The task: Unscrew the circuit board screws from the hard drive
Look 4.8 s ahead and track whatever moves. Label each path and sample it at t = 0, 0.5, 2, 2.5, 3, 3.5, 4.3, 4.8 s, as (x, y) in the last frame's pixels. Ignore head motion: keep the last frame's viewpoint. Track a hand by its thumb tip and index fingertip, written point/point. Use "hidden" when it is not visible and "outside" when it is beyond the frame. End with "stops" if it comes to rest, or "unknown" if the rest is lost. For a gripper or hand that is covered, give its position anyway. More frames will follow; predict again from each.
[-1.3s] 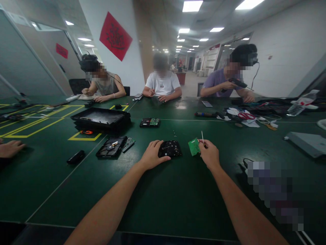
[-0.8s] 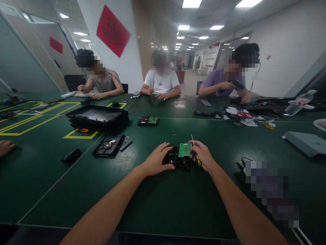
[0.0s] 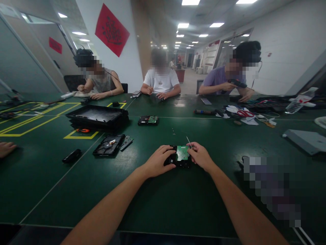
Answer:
yellow and black screwdriver: (193, 149) (192, 149) (192, 149) (193, 149) (192, 148) (193, 148) (203, 143) (196, 141)
left hand: (174, 166)/(177, 152) (174, 166)/(177, 154) (174, 169)/(181, 159) (175, 166)/(179, 157) (175, 166)/(177, 153) (175, 168)/(178, 152) (174, 167)/(174, 147) (174, 167)/(174, 147)
right hand: (187, 149)/(186, 145) (186, 149)/(186, 148) (186, 150)/(187, 149) (186, 150)/(187, 149) (186, 150)/(186, 149) (187, 148)/(187, 148) (200, 141)/(201, 138) (193, 144)/(195, 138)

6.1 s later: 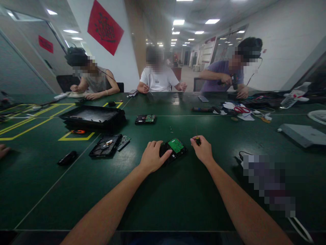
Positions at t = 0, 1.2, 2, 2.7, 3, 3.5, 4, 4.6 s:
black hard drive: (173, 150) (178, 158) (177, 163) (177, 166) (178, 165) (178, 166) (175, 164) (175, 162)
green circuit board: (176, 146) (178, 149) (181, 155) (182, 158) (183, 158) (183, 158) (181, 159) (181, 156)
yellow and black screwdriver: (198, 142) (197, 138) (190, 146) (192, 150) (192, 155) (190, 155) stops
left hand: (170, 150)/(164, 142) (174, 131)/(172, 128) (171, 132)/(172, 131) (172, 132)/(173, 133) (171, 131)/(171, 132) (172, 133)/(172, 133) (172, 133)/(172, 134) (170, 131)/(171, 130)
right hand: (192, 139)/(194, 139) (193, 138)/(193, 141) (187, 146)/(189, 149) (188, 158)/(184, 145) (195, 173)/(182, 146) (192, 172)/(180, 148) (189, 173)/(180, 147) (187, 171)/(179, 147)

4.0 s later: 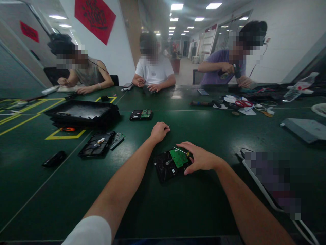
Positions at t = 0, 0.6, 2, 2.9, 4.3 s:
black hard drive: (172, 164) (172, 162) (172, 161) (174, 155) (171, 151)
green circuit board: (179, 158) (178, 156) (178, 155) (177, 152) (176, 148)
yellow and black screwdriver: (186, 154) (187, 154) (187, 154) (188, 143) (191, 140)
tiny silver screw: hidden (168, 127) (164, 125) (178, 140) hidden
left hand: (169, 129)/(170, 130) (167, 127)/(169, 126) (165, 124)/(165, 124) (178, 140)/(176, 139) (171, 161)/(172, 147)
right hand: (186, 173)/(177, 144) (185, 171)/(177, 144) (184, 171)/(178, 140) (181, 144)/(180, 143) (185, 140)/(186, 142)

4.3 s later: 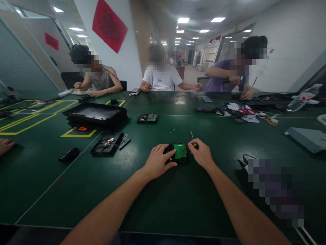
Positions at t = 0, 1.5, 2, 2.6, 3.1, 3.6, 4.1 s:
green circuit board: (180, 151) (180, 160) (180, 160) (180, 159) (178, 158) (175, 152) (172, 151)
left hand: (176, 163)/(176, 150) (182, 171)/(181, 155) (180, 169)/(183, 159) (180, 169)/(183, 155) (174, 163)/(183, 157) (175, 162)/(178, 152) (173, 160)/(174, 147)
right hand: (189, 144)/(190, 145) (187, 151)/(187, 152) (190, 144)/(190, 145) (187, 146)/(186, 147) (190, 144)/(190, 146) (191, 144)/(190, 145) (193, 145)/(193, 146)

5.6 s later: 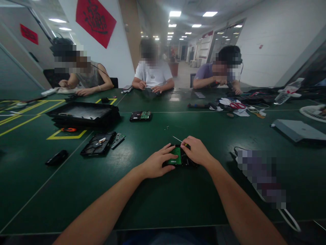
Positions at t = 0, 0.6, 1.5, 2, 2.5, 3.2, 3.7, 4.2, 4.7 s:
yellow and black screwdriver: (185, 144) (184, 146) (183, 146) (183, 147) (191, 137) (200, 131) (192, 134) (194, 131) (190, 133)
right hand: (182, 144)/(182, 146) (181, 148)/(181, 149) (181, 147)/(181, 149) (181, 146)/(180, 149) (189, 140)/(190, 133) (194, 131)/(201, 122) (187, 135)/(193, 121) (190, 135)/(200, 120) (186, 137)/(193, 123)

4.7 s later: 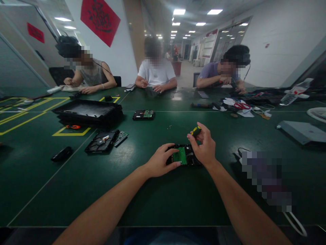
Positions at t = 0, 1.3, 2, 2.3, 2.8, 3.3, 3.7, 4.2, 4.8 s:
yellow and black screwdriver: (194, 133) (193, 134) (192, 134) (193, 134) (194, 135) (185, 133) (190, 130) stops
right hand: (190, 136)/(197, 123) (190, 137)/(195, 121) (189, 136)/(195, 124) (191, 136)/(193, 122) (190, 134)/(191, 126) (182, 132)/(182, 125) (190, 132)/(191, 122) (189, 135)/(189, 123) (188, 134)/(191, 122)

